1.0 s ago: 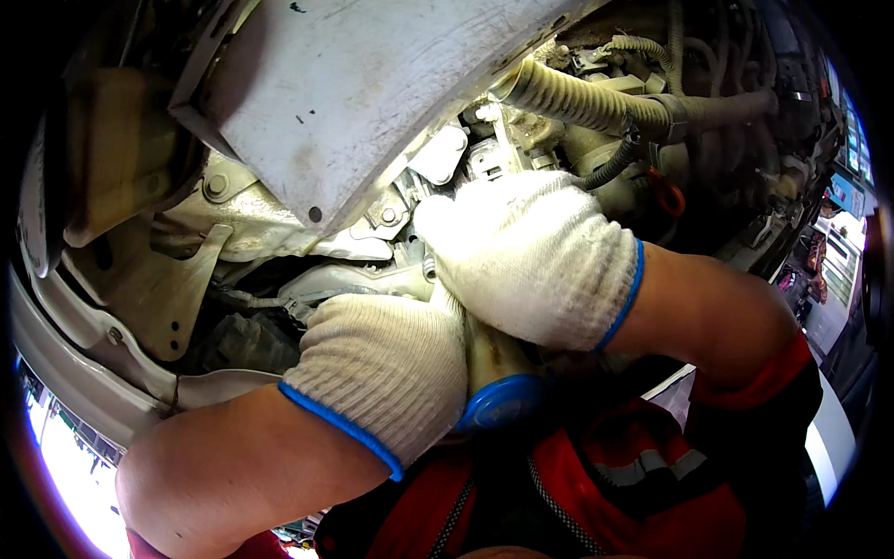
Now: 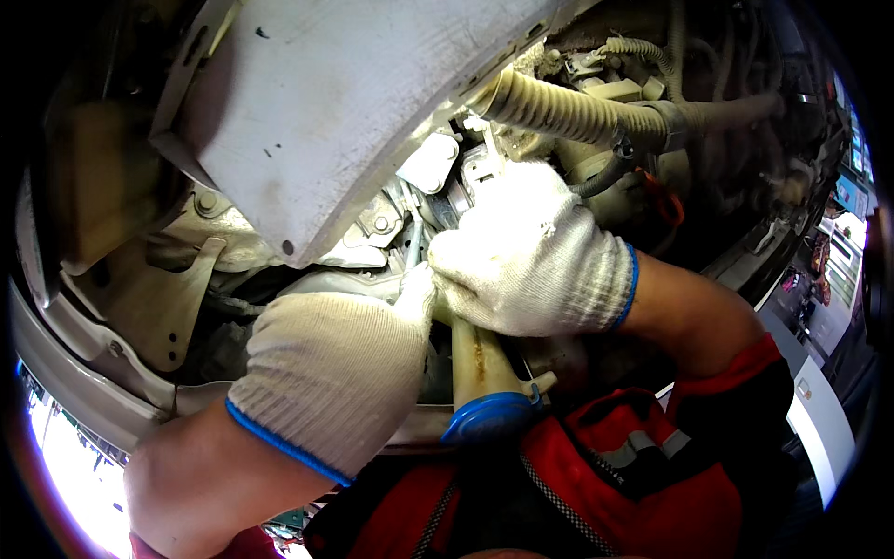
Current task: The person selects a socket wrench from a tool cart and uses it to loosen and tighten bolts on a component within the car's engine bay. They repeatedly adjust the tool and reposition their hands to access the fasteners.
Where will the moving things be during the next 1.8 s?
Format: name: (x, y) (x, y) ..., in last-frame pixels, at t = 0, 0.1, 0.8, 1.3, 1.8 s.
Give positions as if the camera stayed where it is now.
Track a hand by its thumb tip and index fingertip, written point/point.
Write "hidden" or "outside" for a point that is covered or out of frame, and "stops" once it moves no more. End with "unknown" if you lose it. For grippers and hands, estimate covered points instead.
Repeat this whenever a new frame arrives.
left hand: (392, 345)/(409, 289) (399, 342)/(406, 298) (401, 356)/(375, 340) (388, 352)/(399, 306) (389, 356)/(406, 279)
right hand: (454, 281)/(468, 262) (444, 279)/(458, 260) (442, 292)/(448, 274) (444, 303)/(448, 266) (449, 296)/(465, 282)

